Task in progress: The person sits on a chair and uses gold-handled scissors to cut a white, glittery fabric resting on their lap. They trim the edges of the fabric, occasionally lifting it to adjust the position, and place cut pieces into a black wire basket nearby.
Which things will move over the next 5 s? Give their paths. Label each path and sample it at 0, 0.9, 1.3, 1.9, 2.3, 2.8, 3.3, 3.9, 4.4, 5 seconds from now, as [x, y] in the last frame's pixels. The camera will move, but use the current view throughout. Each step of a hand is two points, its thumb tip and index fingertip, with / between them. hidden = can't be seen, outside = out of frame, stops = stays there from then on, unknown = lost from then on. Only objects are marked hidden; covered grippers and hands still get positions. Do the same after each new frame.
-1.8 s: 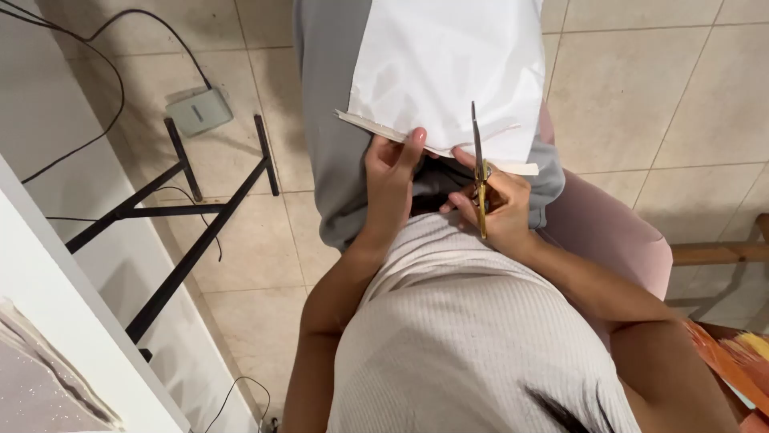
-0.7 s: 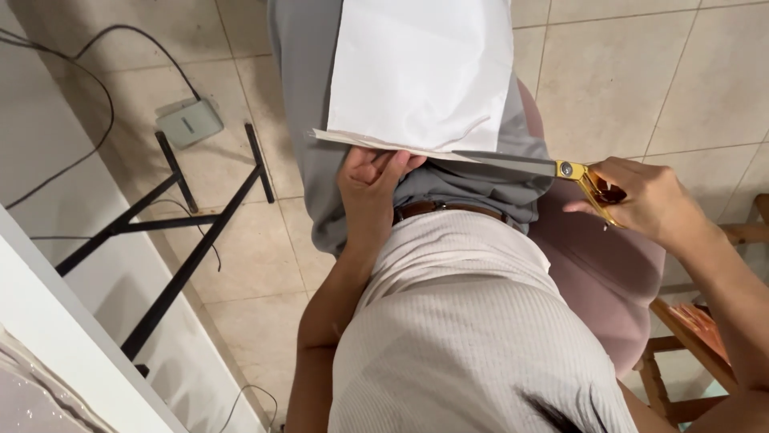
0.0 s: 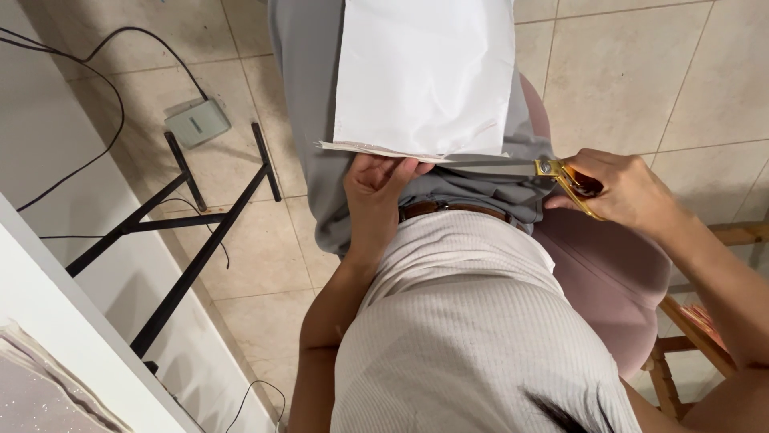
gold-handled scissors: [541, 167] [513, 164] [503, 168] [492, 167] [494, 163] [481, 162] [533, 195] [422, 190] [425, 184] [424, 181]
white glittery fabric panel: [424, 75] [432, 81] [433, 83] [440, 83] [439, 80] [442, 80] [431, 68] [432, 72] stops
left hand: [412, 161]/[387, 189] [423, 180]/[415, 172] [432, 173]/[418, 167] [436, 187]/[414, 161] [431, 184]/[407, 164] [441, 178]/[406, 145] [404, 149]/[383, 118] [424, 163]/[386, 124] [387, 149]/[387, 130] [375, 144]/[371, 133]
right hand: [549, 208]/[569, 179] [516, 200]/[539, 160] [506, 208]/[536, 177] [494, 210]/[517, 175] [497, 198]/[521, 171] [486, 200]/[510, 171] [555, 195]/[559, 186] [435, 200]/[435, 153] [448, 191]/[429, 162] [448, 191]/[430, 164]

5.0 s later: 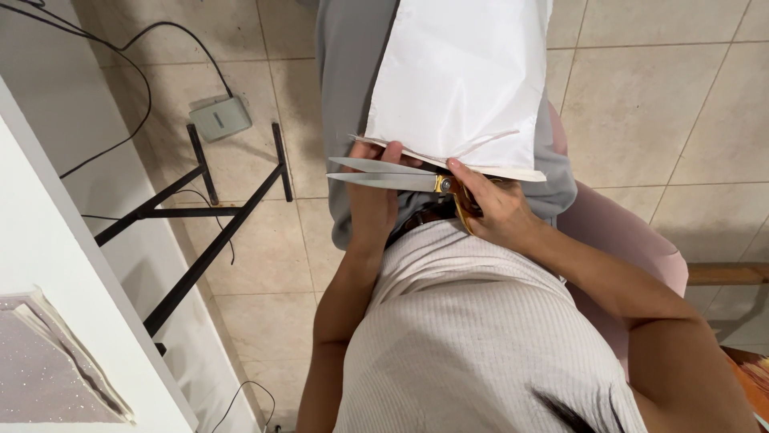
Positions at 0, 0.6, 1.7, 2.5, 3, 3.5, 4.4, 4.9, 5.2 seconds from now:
gold-handled scissors: [440, 184] [555, 190] [521, 167] [503, 163] [487, 167] [481, 165] [471, 164] [469, 159] [464, 134]
white glittery fabric panel: [460, 82] [458, 71] [470, 74] [476, 76] [480, 75] [482, 73] [484, 71] [482, 63] [483, 64]
thin fabric trimming strip: hidden hidden hidden hidden hidden hidden hidden [430, 152] [413, 112]
left hand: [395, 145]/[391, 134] [409, 145]/[402, 145] [425, 165]/[405, 140] [429, 174]/[397, 153] [435, 177]/[399, 162] [437, 178]/[404, 166] [435, 177]/[422, 165] [423, 183]/[402, 170] [421, 154]/[386, 134]
right hand: [462, 196]/[447, 167] [560, 240]/[570, 190] [522, 206]/[542, 161] [506, 200]/[518, 156] [491, 206]/[498, 159] [486, 207]/[499, 166] [477, 203]/[494, 167] [473, 209]/[489, 169] [472, 185]/[483, 176]

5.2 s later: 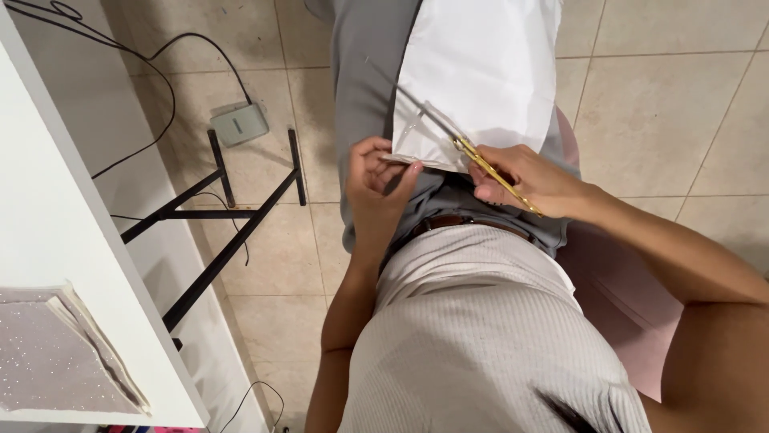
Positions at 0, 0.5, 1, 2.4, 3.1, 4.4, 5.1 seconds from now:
gold-handled scissors: [463, 144] [475, 155] [482, 167] [577, 89] [559, 134] [521, 61] [533, 55]
white glittery fabric panel: [478, 78] [475, 76] [457, 74] [457, 74] [457, 58] [350, 41] [358, 34]
left hand: [420, 164]/[387, 144] [392, 135]/[387, 126] [376, 128]/[376, 126] outside outside [426, 31]/outside [480, 52]/[501, 39]
right hand: [470, 194]/[482, 185] [488, 206]/[505, 190] [498, 218]/[525, 202] [536, 128]/[554, 127] [515, 163]/[533, 167] [470, 120]/[502, 104] [489, 84]/[516, 92]

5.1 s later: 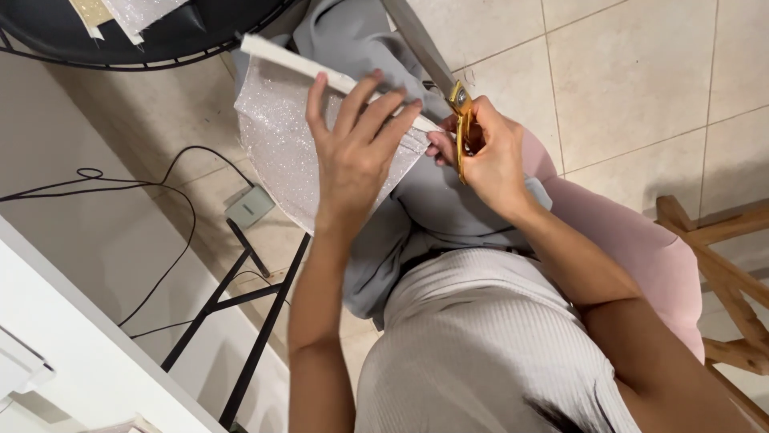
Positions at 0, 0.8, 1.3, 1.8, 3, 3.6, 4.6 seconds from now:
gold-handled scissors: [458, 97] [466, 107] [435, 68] [430, 75] [480, 82] [479, 153] [471, 162]
white glittery fabric panel: [300, 138] [292, 144] [300, 138] [307, 130] [308, 135] [308, 147] [308, 155]
left hand: [408, 114]/[419, 102] [410, 103]/[406, 120] [414, 126]/[412, 132] [396, 139]/[391, 138] [397, 137]/[395, 133] [399, 151]/[393, 142] [405, 157]/[392, 148]
right hand: [428, 134]/[454, 132] [429, 135]/[447, 122] [420, 135]/[437, 129] [420, 142]/[434, 131] [445, 144]/[471, 123] [477, 202]/[508, 174] [467, 206]/[502, 176]

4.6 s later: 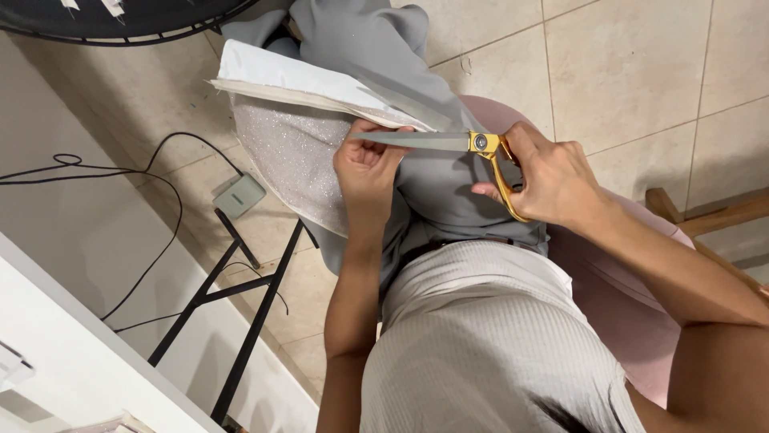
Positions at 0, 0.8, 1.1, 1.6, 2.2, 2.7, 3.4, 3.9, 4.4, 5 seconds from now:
gold-handled scissors: [477, 142] [476, 145] [482, 145] [485, 149] [482, 145] [479, 144] [481, 143] [499, 156] [505, 157] [517, 175]
white glittery fabric panel: [303, 132] [307, 133] [308, 134] [309, 136] [308, 136] [312, 136] [298, 131] [295, 130] [294, 133] [286, 133]
left hand: [409, 134]/[395, 124] [410, 135]/[395, 135] [412, 138]/[396, 134] [410, 141]/[398, 137] [421, 149]/[411, 136] [424, 152]/[413, 131] [371, 122]/[375, 117] [373, 121]/[368, 111] [386, 126]/[365, 106] [376, 126]/[367, 110]
right hand: [472, 189]/[509, 158] [477, 192]/[514, 163] [487, 191]/[520, 167] [490, 190]/[519, 172] [486, 190]/[518, 166] [483, 189]/[513, 163] [486, 187]/[516, 155] [504, 201]/[534, 171] [508, 198]/[538, 172] [530, 227]/[558, 212]

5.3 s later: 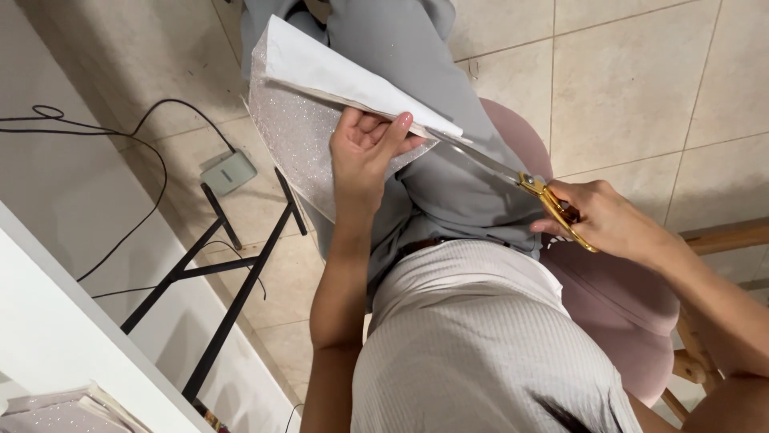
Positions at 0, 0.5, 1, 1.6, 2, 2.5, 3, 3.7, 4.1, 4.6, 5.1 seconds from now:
gold-handled scissors: [526, 182] [521, 181] [531, 181] [543, 174] [547, 180] [541, 180] [516, 164] [500, 162] [488, 161] [480, 159] [560, 199]
white glittery fabric panel: [312, 114] [317, 110] [318, 111] [316, 113] [314, 113] [315, 112] [325, 122] [333, 126] [333, 127] [335, 132] [330, 125]
left hand: [407, 121]/[395, 103] [418, 124]/[397, 96] [412, 125]/[395, 106] [397, 122]/[394, 113] [398, 121]/[393, 114] [402, 123]/[394, 123] [420, 141]/[408, 139] [428, 150]/[407, 126] [433, 159]/[414, 136] [436, 163]/[418, 148] [413, 145]/[397, 127]
right hand: [535, 233]/[565, 219] [532, 232]/[554, 201] [538, 231]/[564, 206] [557, 220]/[574, 194] [553, 232]/[580, 206] [547, 228]/[571, 208] [512, 208]/[545, 176] [498, 207]/[526, 183] [484, 206]/[512, 181] [478, 203]/[505, 179] [534, 207]/[544, 195]

